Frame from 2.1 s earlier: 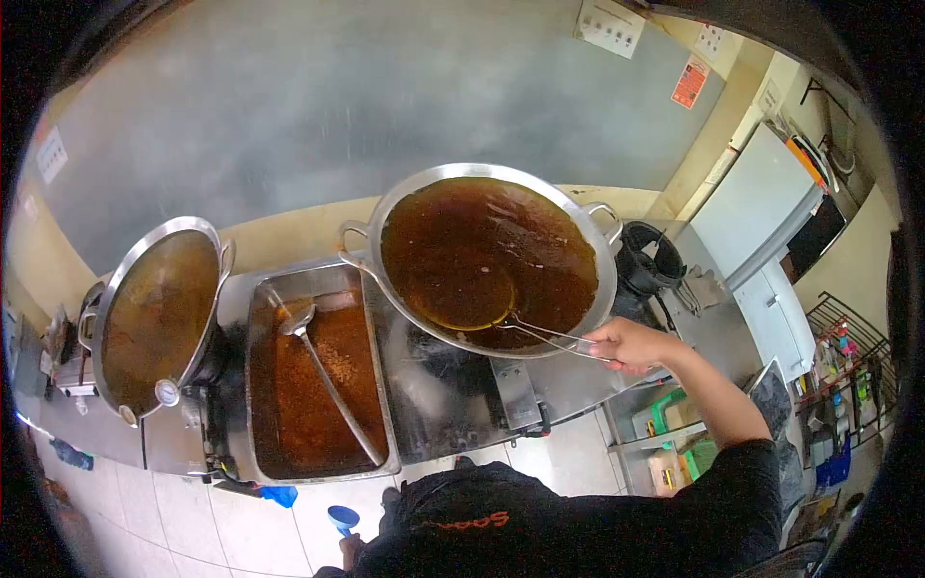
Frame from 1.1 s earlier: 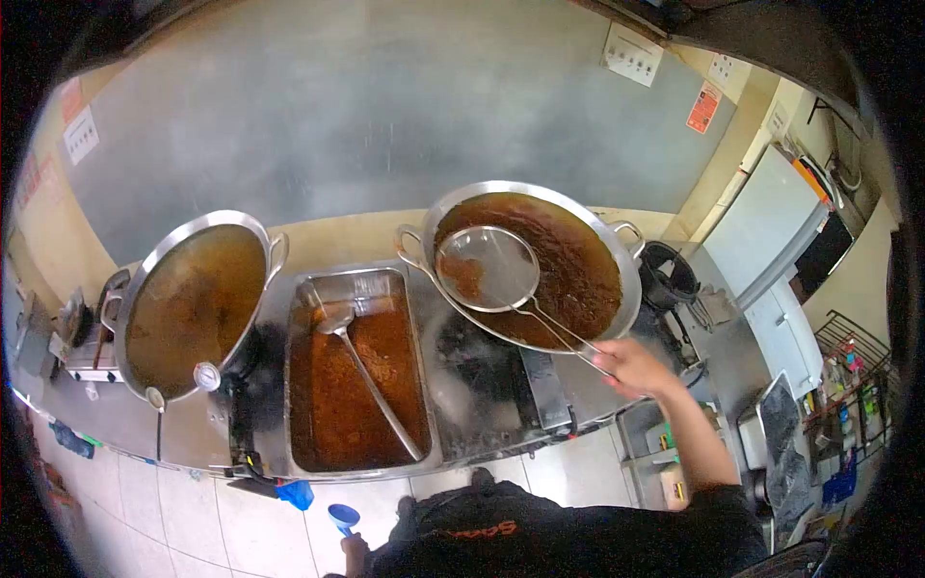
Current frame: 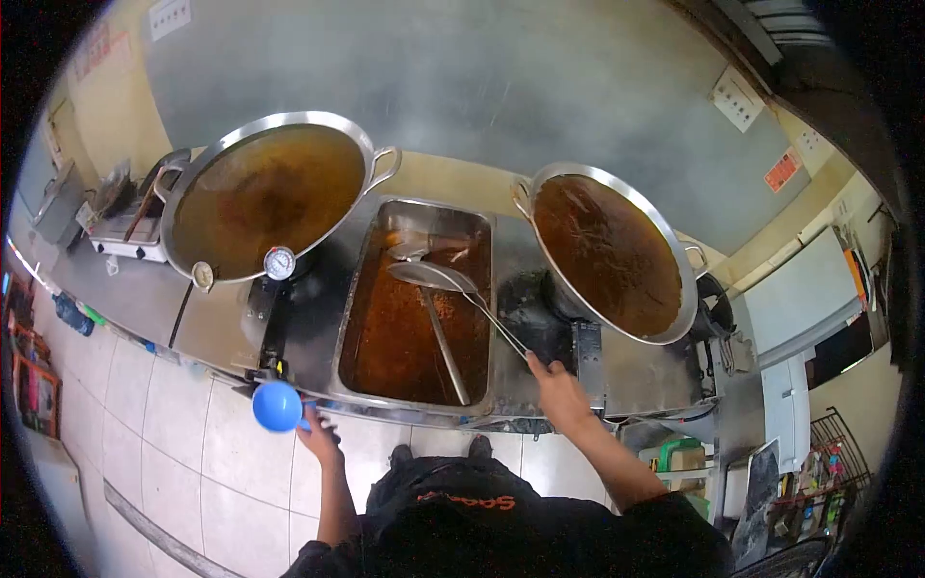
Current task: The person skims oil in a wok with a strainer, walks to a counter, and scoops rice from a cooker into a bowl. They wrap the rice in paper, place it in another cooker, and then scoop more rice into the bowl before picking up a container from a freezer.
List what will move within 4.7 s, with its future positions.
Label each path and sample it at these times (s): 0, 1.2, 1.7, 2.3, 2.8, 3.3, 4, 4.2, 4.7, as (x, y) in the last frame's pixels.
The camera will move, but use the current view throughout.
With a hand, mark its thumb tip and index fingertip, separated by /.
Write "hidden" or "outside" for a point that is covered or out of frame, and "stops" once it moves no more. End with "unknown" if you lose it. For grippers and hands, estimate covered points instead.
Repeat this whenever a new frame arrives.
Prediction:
wire mesh strainer: (445, 283) (655, 221) (630, 287) (611, 254) (567, 221) (455, 279) (711, 244) (674, 227) (640, 283)
blue plastic rice scoop: (279, 407) (384, 490) (381, 482) (359, 452) (333, 468) (317, 482) (372, 473) (381, 473) (395, 505)
left hand: (308, 408)/(311, 412) (397, 462)/(393, 470) (401, 482)/(397, 489) (382, 469)/(377, 474) (359, 489)/(357, 494) (344, 504)/(343, 509) (441, 444)/(441, 448) (436, 451)/(437, 453) (416, 486)/(417, 488)
right hand: (545, 388)/(529, 358) (694, 288)/(692, 285) (689, 333)/(681, 334) (672, 342)/(665, 348) (637, 363)/(635, 338) (554, 383)/(540, 353) (735, 334)/(738, 314) (709, 303)/(709, 298) (683, 312)/(672, 307)

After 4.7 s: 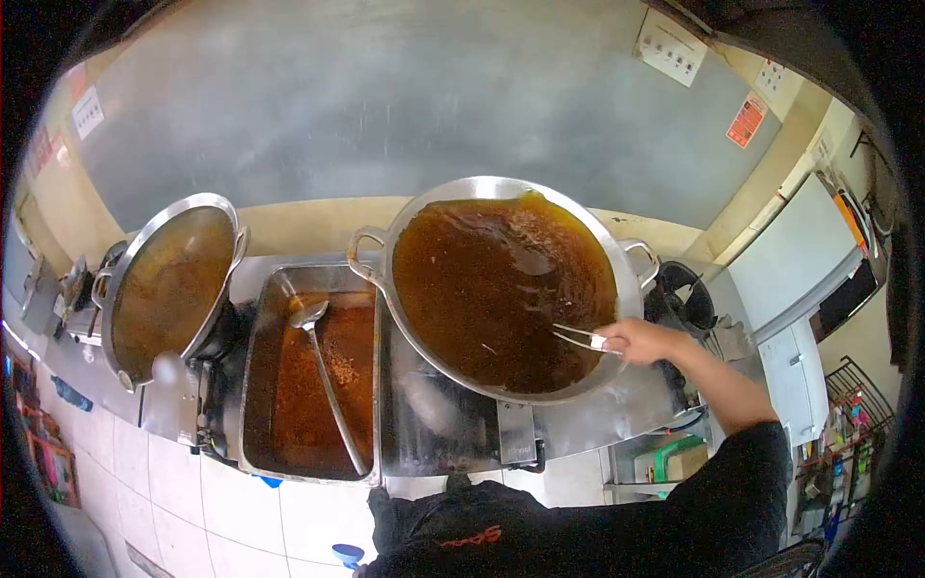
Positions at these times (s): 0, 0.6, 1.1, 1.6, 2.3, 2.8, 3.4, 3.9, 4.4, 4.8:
wire mesh strainer: (542, 321) (469, 304) (449, 304) (326, 336) (620, 206) (637, 304) (528, 366) (459, 294) (335, 363) (307, 397)
blue plastic rice scoop: (348, 555) (316, 503) (285, 499) (286, 526) (333, 541) (347, 530) (333, 511) (300, 515) (278, 541) (291, 549)
left hand: (366, 537)/(369, 538) (337, 531)/(335, 531) (308, 515)/(304, 519) (306, 536)/(307, 539) (357, 502)/(356, 505) (372, 511)/(372, 513) (349, 522)/(351, 523) (323, 540)/(317, 541) (292, 553)/(295, 558) (307, 561)/(307, 568)
right hand: (607, 349)/(593, 344) (577, 417)/(564, 407) (550, 469)/(541, 446) (421, 465)/(399, 428) (699, 306)/(691, 280) (681, 316)/(677, 314) (603, 405)/(596, 405) (538, 422)/(527, 416) (396, 508)/(398, 482) (456, 491)/(443, 497)

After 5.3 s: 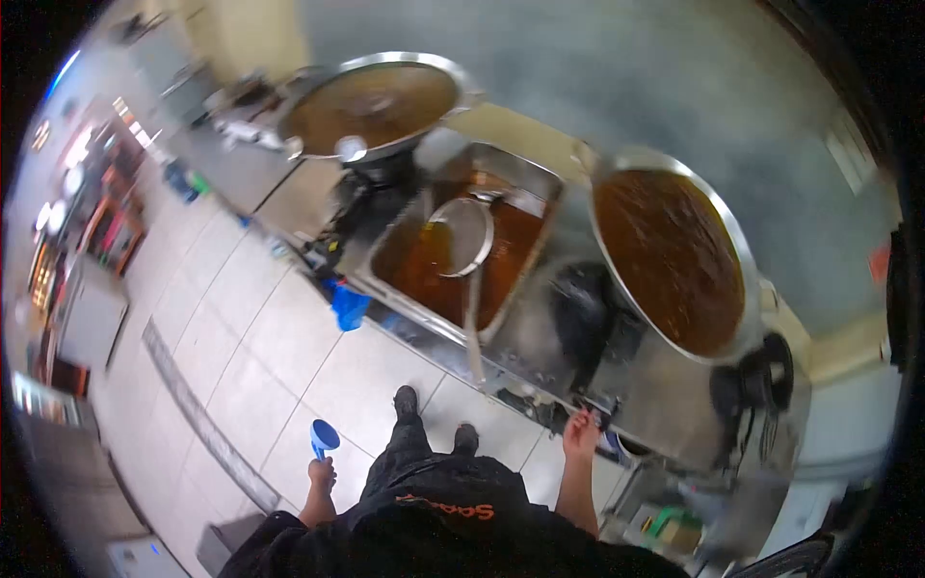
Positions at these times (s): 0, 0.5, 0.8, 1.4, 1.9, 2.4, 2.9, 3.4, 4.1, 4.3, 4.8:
blue plastic rice scoop: (324, 438) (314, 471) (294, 443) (297, 404) (291, 423) (307, 429) (318, 436) (279, 426) (160, 402) (187, 440) (158, 403)
dial probe thermometer: (350, 149) (350, 149) (350, 149) (350, 149) (350, 149) (374, 155) (713, 393) hidden hidden hidden hidden
left hand: (330, 457)/(329, 462) (324, 488)/(327, 494) (304, 462)/(306, 467) (305, 423)/(304, 427) (301, 438)/(299, 443) (328, 432)/(325, 441) (328, 450)/(327, 461) (290, 441)/(288, 447) (165, 408)/(169, 413) (193, 440)/(197, 449) (160, 397)/(165, 399)
right hand: (594, 411)/(584, 406) (594, 406)/(588, 407) (595, 406)/(591, 410) (591, 408)/(581, 419) (342, 141)/(343, 134) (380, 150)/(380, 146) (722, 394)/(723, 383) (671, 335)/(686, 301) (214, 341)/(219, 337) (174, 310)/(177, 307) (136, 286)/(140, 283)

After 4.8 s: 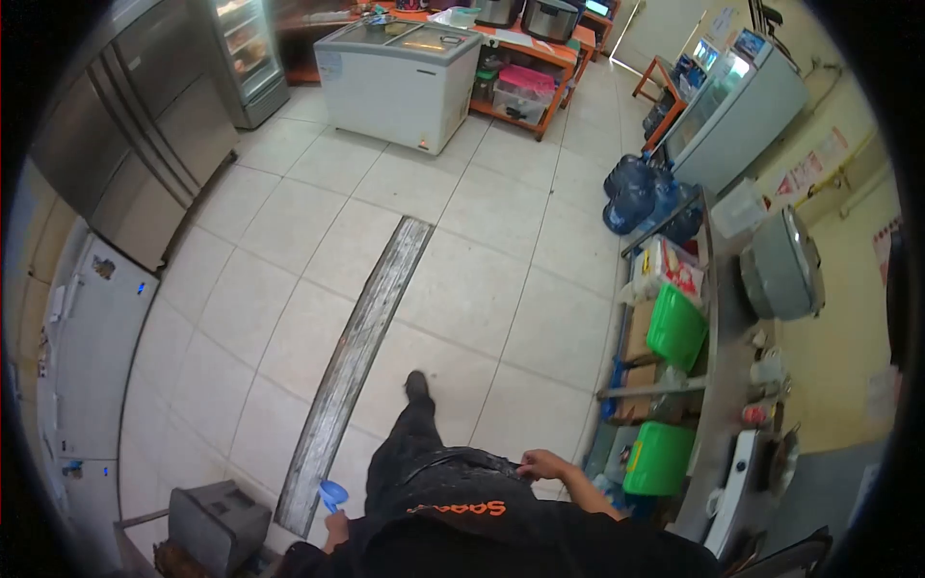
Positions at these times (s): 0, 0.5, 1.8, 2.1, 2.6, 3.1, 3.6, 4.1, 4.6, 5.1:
blue plastic rice scoop: (332, 496) (376, 139) outside outside (502, 2) (507, 5) outside stops
white rice paddle: hidden hidden (544, 49) (544, 49) (544, 33) (533, 17) (533, 14) (524, 10) stops
left hand: (347, 513)/(350, 518) (373, 154)/(371, 162) outside outside (494, 0)/outside (499, 3)/(500, 4) outside stops
right hand: (516, 472)/(522, 471) (540, 270)/(541, 277) (555, 41)/(557, 43) (548, 45)/(551, 44) (547, 32)/(547, 33) (534, 15)/(534, 16) (533, 13)/(533, 14) (509, 5)/(518, 9) stops

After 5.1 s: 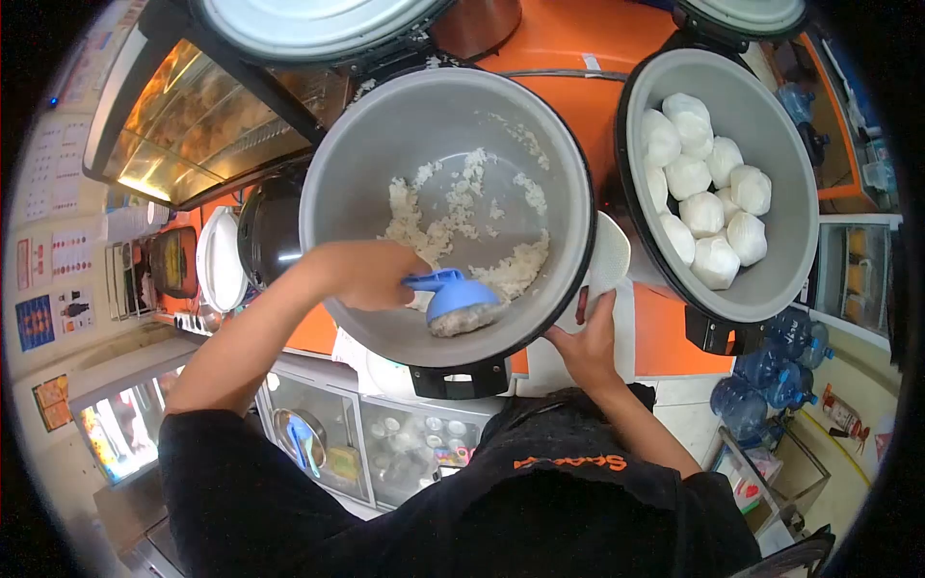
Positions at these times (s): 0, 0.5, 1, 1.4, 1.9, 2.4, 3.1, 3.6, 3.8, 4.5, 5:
blue plastic rice scoop: (458, 299) (389, 251) (355, 262) (347, 265) (351, 281) (427, 373) (612, 399) (588, 334) (578, 340) (723, 312) (704, 301)
white rice paddle: (607, 260) (416, 252) (365, 187) (343, 246) (347, 252) (694, 351) (686, 340) stops
molded portion of rice: (467, 318) (389, 223) (346, 256) (340, 258) (347, 276) (427, 373) (616, 395) (603, 377) (599, 371) (585, 352) (585, 352)
left hand: (403, 299)/(427, 283) (371, 319)/(388, 295) (343, 345)/(355, 319) (339, 343)/(349, 310) (341, 363)/(346, 323) (405, 455)/(421, 426) (596, 445)/(605, 445) (534, 424)/(533, 417) (537, 406)/(539, 404) (551, 374)/(552, 369) (555, 373)/(555, 365)
right hand: (535, 325)/(583, 293) (497, 322)/(437, 272) (405, 257)/(369, 212) (386, 319)/(331, 282) (394, 336)/(337, 298) (687, 401)/(689, 381) (628, 416)/(609, 398) (600, 353)/(602, 335) (589, 354)/(588, 336) (731, 317)/(743, 318) (606, 391)/(616, 355)

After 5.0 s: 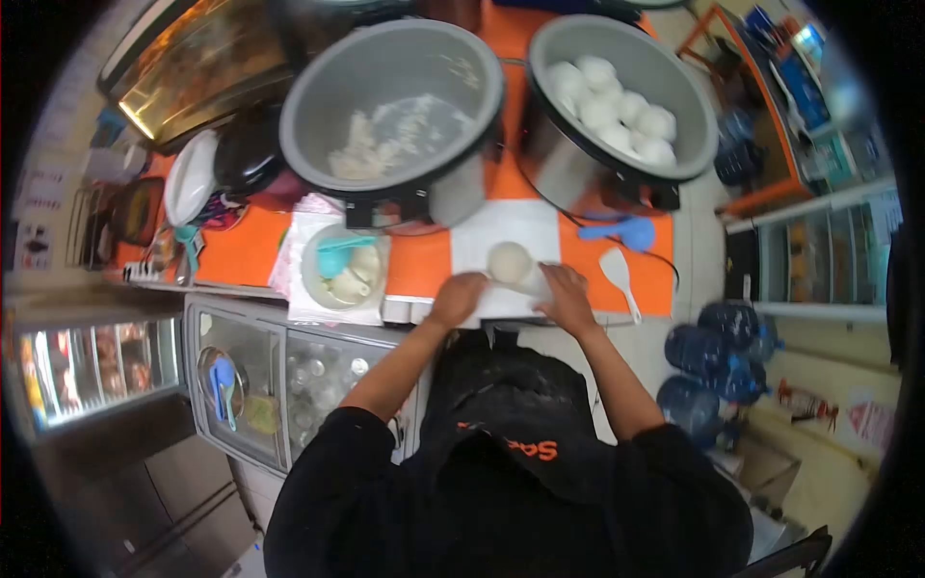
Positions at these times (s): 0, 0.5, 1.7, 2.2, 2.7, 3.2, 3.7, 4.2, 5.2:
white wrapping paper sheet: (506, 260) (516, 273) (525, 272) (528, 270) (529, 269) (525, 277) (520, 284) (508, 293) (512, 286)
molded portion of rice: (509, 262) (509, 262) (509, 262) (509, 262) (509, 262) (517, 282) hidden hidden (522, 286)
left hand: (484, 285)/(484, 282) (487, 314)/(485, 308) (509, 247)/(508, 232) (514, 238)/(511, 229) (520, 233)/(522, 229) (506, 272)/(508, 269) (498, 299)/(501, 295) (501, 319)/(500, 294) (496, 289)/(493, 281)
right hand: (539, 309)/(544, 265) (556, 319)/(552, 316) (527, 325)/(518, 303) (530, 325)/(521, 302) (531, 315)/(526, 295) (555, 278)/(549, 273) (548, 314)/(539, 299) (535, 316)/(535, 300) (541, 291)/(539, 290)

